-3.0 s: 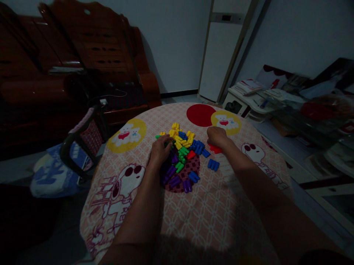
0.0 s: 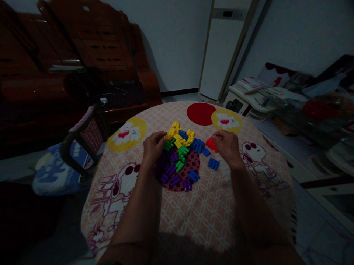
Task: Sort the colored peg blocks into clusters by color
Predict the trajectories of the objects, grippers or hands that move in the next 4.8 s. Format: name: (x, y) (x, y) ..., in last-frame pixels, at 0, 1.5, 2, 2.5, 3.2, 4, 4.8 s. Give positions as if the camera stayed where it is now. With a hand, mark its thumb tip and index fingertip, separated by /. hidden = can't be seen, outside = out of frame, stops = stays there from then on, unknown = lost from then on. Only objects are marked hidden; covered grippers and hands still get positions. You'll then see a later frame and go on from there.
blue peg block: (206, 152) (206, 152) (206, 154) (193, 155) (220, 146) (250, 137) (241, 140)
blue peg block: (213, 164) (213, 164) (212, 161) (201, 166) (189, 170) stops
left hand: (166, 139)/(167, 134) (156, 141)/(155, 133) unknown
right hand: (214, 136)/(212, 138) (176, 150)/(177, 140) (203, 158)/(200, 150) (178, 175)/(176, 163) (182, 157)/(178, 152) (252, 137)/(252, 134) (242, 141)/(243, 137)

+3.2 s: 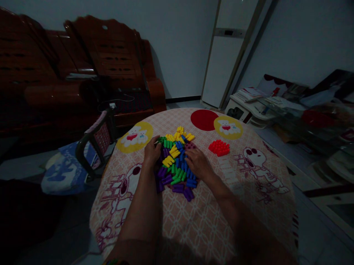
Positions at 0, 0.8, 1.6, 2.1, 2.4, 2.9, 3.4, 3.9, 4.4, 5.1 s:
blue peg block: (222, 150) (250, 142) (242, 145) stops
blue peg block: (191, 174) (191, 174) (191, 174) (191, 173) (191, 174) (239, 142) (255, 148) (246, 148) stops
right hand: (186, 160)/(182, 155) (252, 142)/(252, 140) (243, 147)/(244, 143) (191, 173)/(186, 170) (194, 177)/(189, 172) (242, 141)/(242, 138) (259, 146)/(260, 147) (251, 148)/(251, 148) (252, 148)/(249, 149) (209, 153)/(206, 154)

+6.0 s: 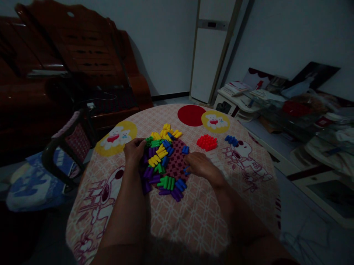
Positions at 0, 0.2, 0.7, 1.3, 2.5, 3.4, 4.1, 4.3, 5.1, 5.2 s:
blue peg block: (186, 172) (186, 169) (231, 143) (233, 144) (233, 144) hidden hidden hidden hidden hidden
blue peg block: (180, 185) (180, 185) (180, 185) (180, 185) (174, 184) (232, 139) hidden hidden hidden hidden
blue peg block: (186, 149) (186, 149) (186, 149) (186, 149) (186, 149) (186, 149) (186, 149) (186, 149) (216, 137) (228, 139)
right hand: (188, 169)/(187, 167) (188, 169)/(185, 170) (230, 139)/(231, 140) (235, 144)/(236, 145) (177, 185)/(173, 183) (232, 140)/(230, 138) (227, 138)/(225, 136) (200, 142)/(198, 142) (218, 138)/(216, 136) (229, 136)/(228, 135)

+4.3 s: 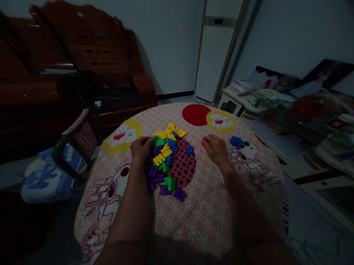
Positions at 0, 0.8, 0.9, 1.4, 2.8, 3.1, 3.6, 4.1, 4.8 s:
blue peg block: (190, 149) (222, 137) (234, 139) (237, 141) hidden hidden hidden hidden hidden
blue peg block: (169, 160) (169, 160) (169, 160) (169, 160) (169, 160) (169, 160) (188, 157) (196, 162) (227, 145)
yellow peg block: hidden hidden hidden hidden (186, 167) (193, 171) stops
left hand: (150, 140)/(151, 139) (151, 140)/(151, 139) (150, 140)/(151, 139) (151, 141)/(151, 139) (162, 140)/(164, 135) (170, 144)/(173, 138) (174, 147)/(177, 142) stops
right hand: (205, 142)/(202, 141) (224, 138)/(221, 135) (235, 137)/(233, 135) (239, 143)/(237, 141) (182, 158)/(177, 154) (185, 162)/(178, 157) (189, 160)/(187, 158) (199, 161)/(194, 161) (232, 143)/(226, 140)

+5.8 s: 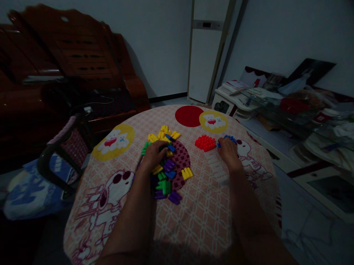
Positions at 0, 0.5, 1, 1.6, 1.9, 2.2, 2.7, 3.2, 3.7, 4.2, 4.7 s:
left hand: (167, 148)/(169, 144) (167, 148)/(169, 144) (167, 148)/(169, 144) (167, 148)/(169, 144) (167, 148)/(169, 144) (167, 148)/(169, 144) (167, 148)/(169, 144) (167, 148)/(168, 144) (166, 148)/(169, 144) (155, 144)/(158, 139) (158, 144)/(161, 141)
right hand: (222, 145)/(219, 143) (223, 145)/(219, 141) (222, 145)/(219, 144) (225, 144)/(221, 144) (220, 146)/(220, 144) (219, 148)/(220, 149) (225, 144)/(223, 146) (226, 141)/(226, 141) (225, 140)/(226, 139) (176, 153)/(174, 150) (177, 154)/(173, 152)

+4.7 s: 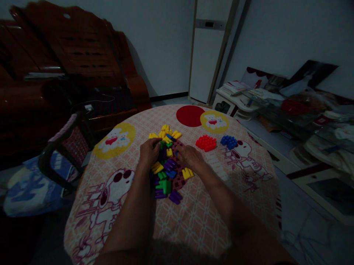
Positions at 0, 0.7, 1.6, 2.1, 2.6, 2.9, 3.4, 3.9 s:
blue peg block: (176, 149) (182, 150) (231, 143) (229, 144) hidden hidden hidden hidden
blue peg block: (170, 138) (170, 138) (170, 138) (170, 138) (170, 138) (170, 136) (186, 147) (243, 140)
right hand: (178, 154)/(174, 151) (182, 152)/(183, 150) (231, 141)/(230, 143) (229, 144)/(229, 145) (194, 142)/(194, 144) (170, 138)/(168, 133) (188, 151)/(183, 146) (243, 143)/(244, 139)

